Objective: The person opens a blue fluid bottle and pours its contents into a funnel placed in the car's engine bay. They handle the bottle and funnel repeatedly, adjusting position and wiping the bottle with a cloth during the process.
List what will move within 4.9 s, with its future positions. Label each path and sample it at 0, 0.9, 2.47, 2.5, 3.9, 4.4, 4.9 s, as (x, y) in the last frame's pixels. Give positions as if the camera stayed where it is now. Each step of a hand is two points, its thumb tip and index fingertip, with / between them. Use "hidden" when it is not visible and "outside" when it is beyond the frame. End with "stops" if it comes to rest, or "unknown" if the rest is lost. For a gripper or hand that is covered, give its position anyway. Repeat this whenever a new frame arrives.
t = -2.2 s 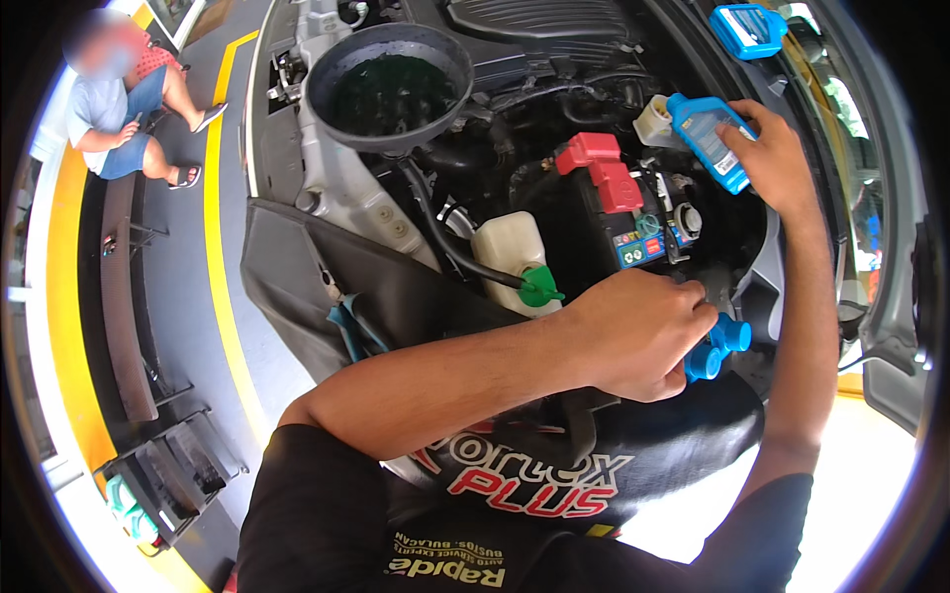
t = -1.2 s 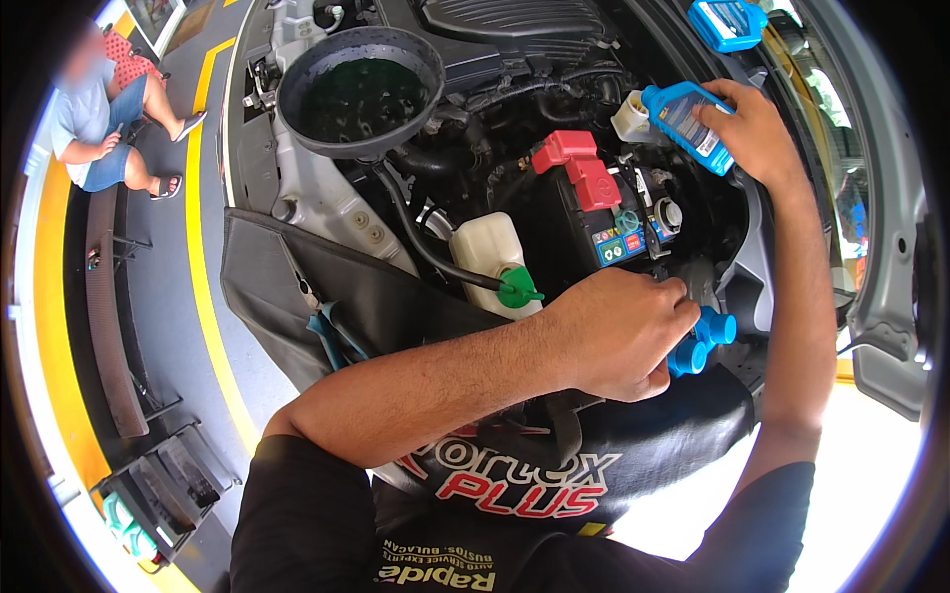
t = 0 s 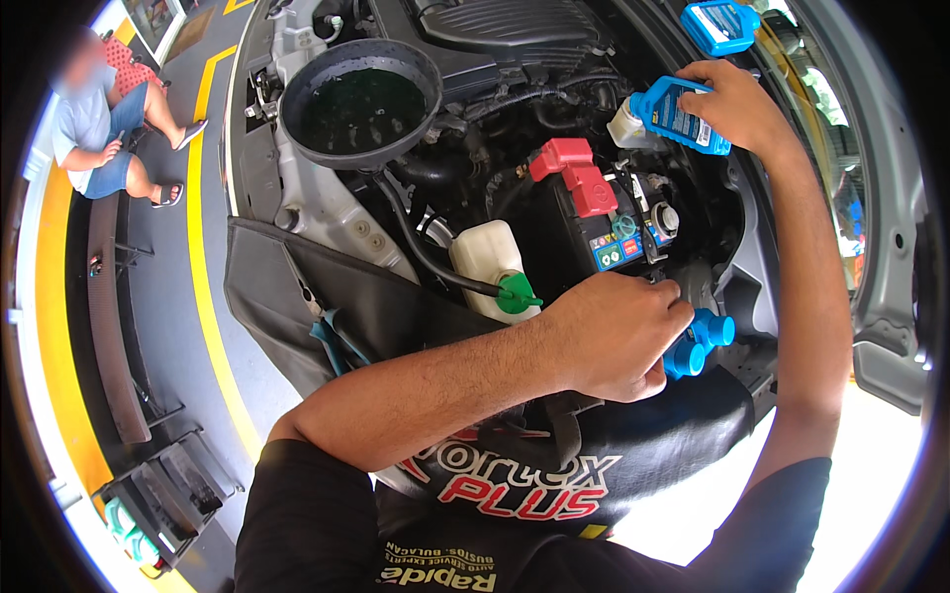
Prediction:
blue fluid bottle: (683, 114) (681, 105) (673, 130) (674, 129) (720, 222) (730, 326) (723, 320)
blue bottle cap: hidden hidden hidden hidden (653, 169) (656, 182) (661, 198)
dark cloth rag: hidden hidden hidden hidden (620, 303) (650, 420) (622, 412)
left hand: (641, 358)/(657, 325) (640, 359)/(657, 325) (638, 357)/(655, 321) (638, 356)/(655, 320) (651, 190)/(650, 167) (737, 326)/(756, 265) (722, 328)/(731, 245)
right hand: (686, 100)/(687, 73) (676, 90)/(674, 68) (686, 119)/(687, 89) (686, 120)/(687, 90) (713, 271)/(768, 219) (700, 351)/(778, 318) (697, 344)/(770, 306)

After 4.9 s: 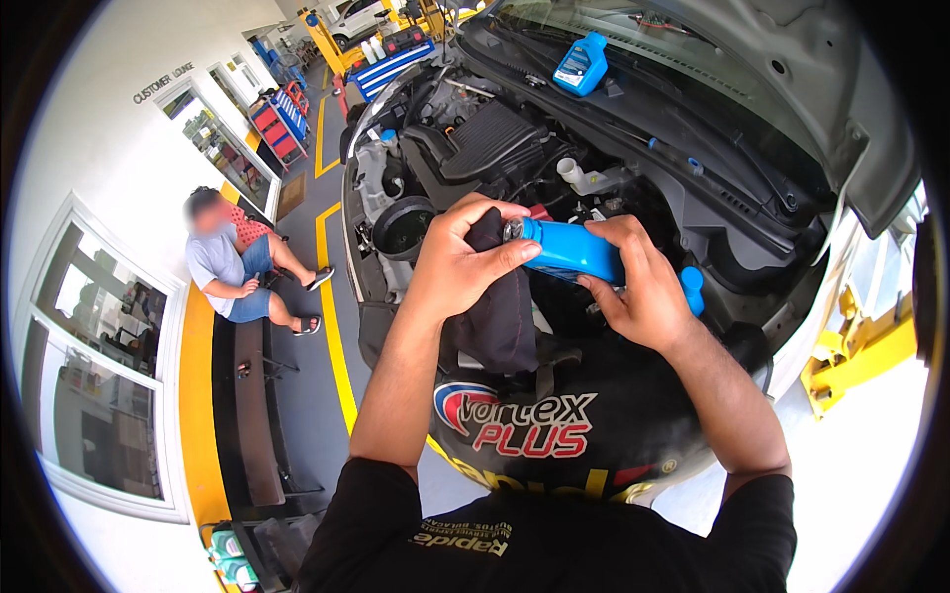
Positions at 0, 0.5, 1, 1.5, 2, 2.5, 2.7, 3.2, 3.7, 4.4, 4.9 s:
blue fluid bottle: (573, 252) (575, 232) (568, 249) (554, 266) (564, 263) (555, 285) (557, 301) (603, 238) (697, 295) (683, 339) (689, 333)
blue bottle cap: (495, 214) (486, 221) (477, 238) (497, 239) (500, 246) (495, 262) (494, 273) (561, 210) (721, 288) (689, 333) (701, 327)
dark cloth rag: (496, 308) (489, 298) (480, 309) (496, 314) (486, 327) (483, 327) (500, 342) (524, 283) (614, 276) (563, 323) (559, 333)
left hand: (534, 249)/(523, 212) (464, 222)/(484, 180) (457, 233)/(469, 210) (490, 261)/(480, 239) (470, 282)/(485, 243) (485, 277)/(483, 255) (476, 295)/(476, 274) (573, 240)/(564, 192) (631, 260)/(659, 195) (592, 312)/(597, 276) (596, 315)/(593, 289)
right hand: (587, 279)/(591, 224) (591, 264)/(609, 204) (583, 277)/(592, 217) (574, 293)/(570, 237) (583, 287)/(578, 232) (572, 286)/(564, 239) (578, 271)/(550, 264) (638, 269)/(621, 183) (733, 322)/(718, 271) (715, 349)/(701, 322) (717, 353)/(712, 321)

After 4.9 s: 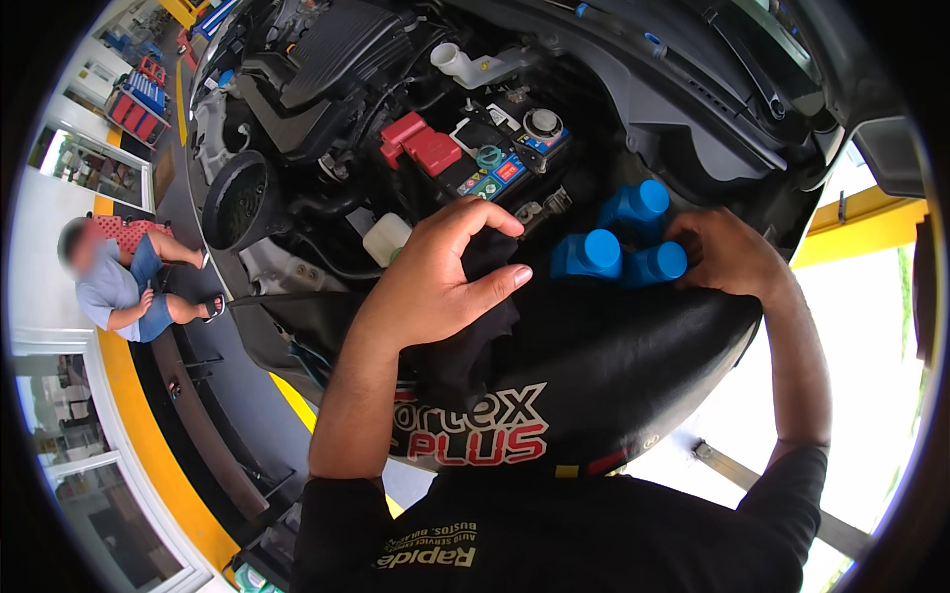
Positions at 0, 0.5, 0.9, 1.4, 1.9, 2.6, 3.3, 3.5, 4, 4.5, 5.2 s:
dark cloth rag: (475, 311) (468, 304) (634, 223) outside (707, 29) hidden hidden hidden hidden hidden hidden
blue fluid bottle: outside outside outside outside outside (558, 12) (555, 46) (552, 41) (523, 60) (521, 70) (486, 84)
left hand: (526, 274)/(513, 234) (508, 245)/(493, 204) (700, 127)/outside (657, 80)/(661, 33) outside outside outside (630, 25)/(631, 12) (568, 34)/(592, 15) (549, 27)/(539, 17) outside/(443, 13)
right hand: (683, 283)/(671, 242) (701, 282)/(694, 232) (645, 144)/(550, 153) outside/(673, 4) (724, 13)/(698, 21) (541, 74)/(566, 22) (552, 74)/(591, 34) (556, 79)/(588, 30) (548, 102)/(559, 58) (537, 107)/(549, 60) (511, 136)/(519, 77)

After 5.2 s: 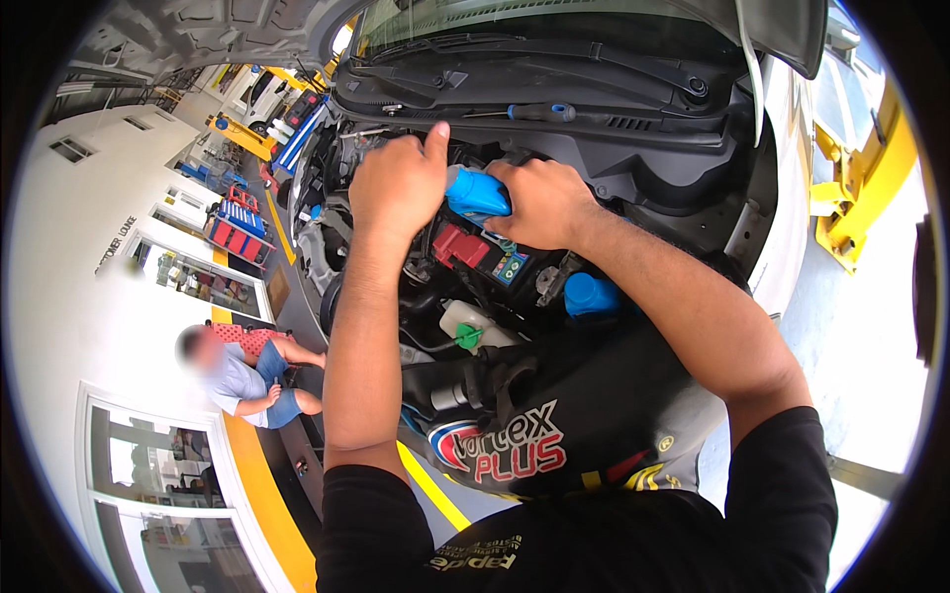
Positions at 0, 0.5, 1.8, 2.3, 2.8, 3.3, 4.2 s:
dark cloth rag: hidden hidden (613, 92) (582, 183) (604, 89) (597, 126) hidden
blue fluid bottle: (477, 194) (469, 216) (473, 282) (476, 285) (482, 279) (479, 281) (455, 294)
blue bottle cap: hidden (433, 238) (450, 297) (454, 298) (458, 296) (452, 297) (378, 310)
blue and black screwdriver: (537, 111) (537, 111) (561, 50) (539, 139) (549, 37) (556, 92) (543, 113)
left hand: (445, 126)/(421, 162) (491, 233)/(469, 200) (533, 288)/(499, 260) (536, 286)/(500, 258) (534, 286)/(501, 259) (530, 288)/(497, 255) (462, 299)/(415, 265)
right hand: (496, 228)/(494, 182) (490, 247)/(492, 205) outside (557, 84)/(545, 60) (570, 31)/(574, 7) (577, 102)/(579, 77) (494, 318)/(485, 264)

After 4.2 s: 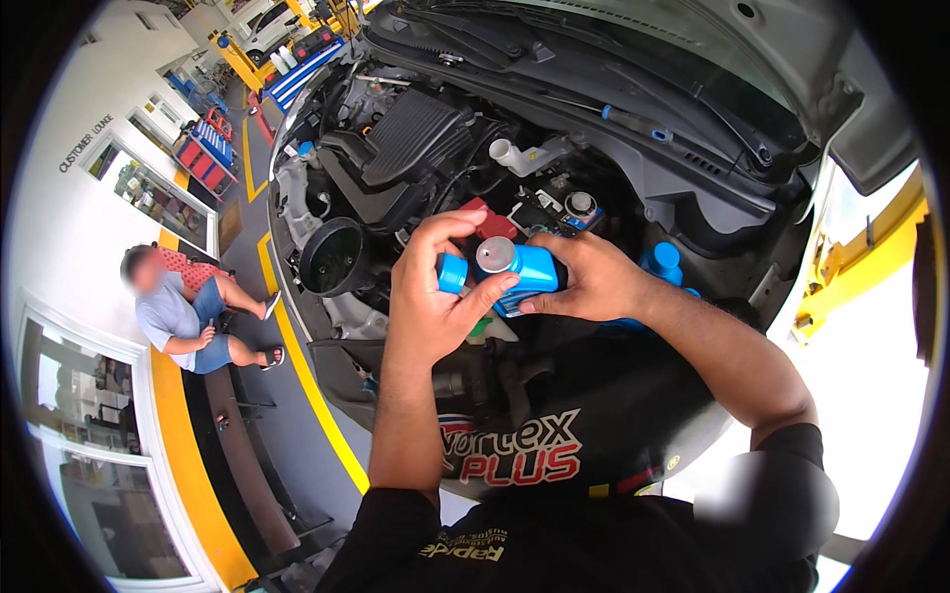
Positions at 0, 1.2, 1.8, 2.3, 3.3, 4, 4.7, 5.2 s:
blue fluid bottle: (522, 274) (520, 276) (509, 268) (517, 224) (428, 162) (450, 175) (447, 170) (449, 167)
blue bottle cap: (451, 273) (474, 252) (423, 210) (502, 268) hidden hidden hidden hidden
left hand: (514, 281)/(475, 230) (491, 266)/(490, 252) (477, 221)/(477, 200) (549, 248)/(497, 213) (437, 180)/(433, 161) (450, 187)/(446, 172) stops
right hand: (528, 309)/(527, 249) (535, 306)/(522, 255) (522, 301)/(517, 246) (531, 265)/(541, 216) (530, 319)/(499, 295) (534, 320)/(510, 293) stops

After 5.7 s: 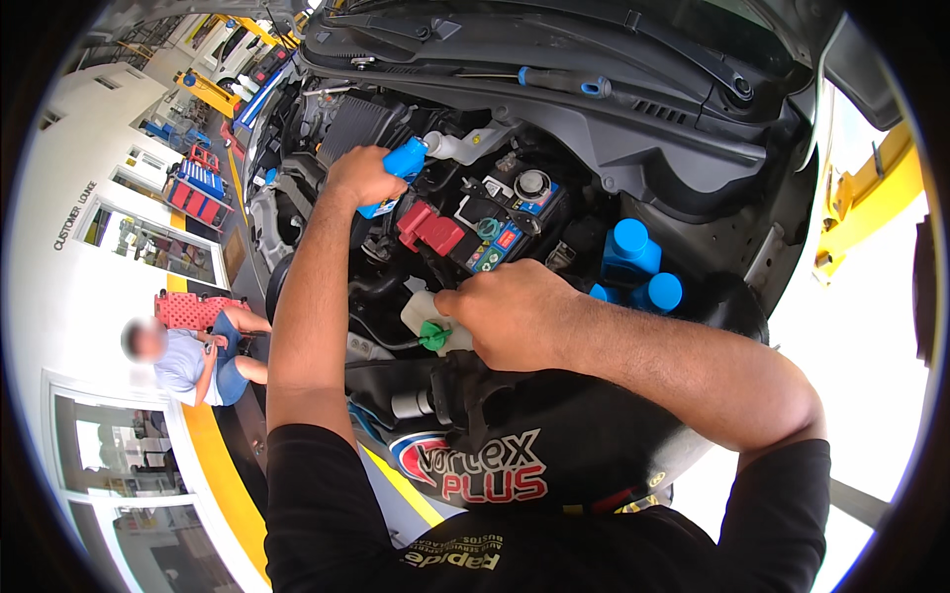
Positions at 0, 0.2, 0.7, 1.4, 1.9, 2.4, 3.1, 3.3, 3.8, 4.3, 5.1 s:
dark cloth rag: hidden hidden hidden hidden hidden hidden (530, 249) (543, 215) (577, 175) (565, 133) (547, 182)
blue fluid bottle: (392, 173) (395, 172) (395, 172) (394, 171) (397, 170) (406, 178) (368, 219) (389, 255) (451, 292) (428, 291) (455, 275)
left hand: (389, 191)/(386, 171) (392, 192)/(389, 169) (391, 192)/(387, 169) (394, 189)/(390, 162) (395, 186)/(389, 161) (411, 195)/(399, 171) (384, 240)/(360, 232) (403, 281)/(375, 260) (449, 321)/(431, 279) (436, 319)/(417, 269) (460, 307)/(441, 259)
right hand: (490, 335)/(460, 312) (493, 333)/(461, 309) (493, 334)/(462, 309) (492, 331)/(465, 310) (499, 333)/(474, 312) (502, 321)/(482, 308) (519, 200)/(496, 190) (516, 136)/(497, 125) (564, 103)/(553, 87) (529, 118)/(523, 99) (523, 147)/(521, 134)

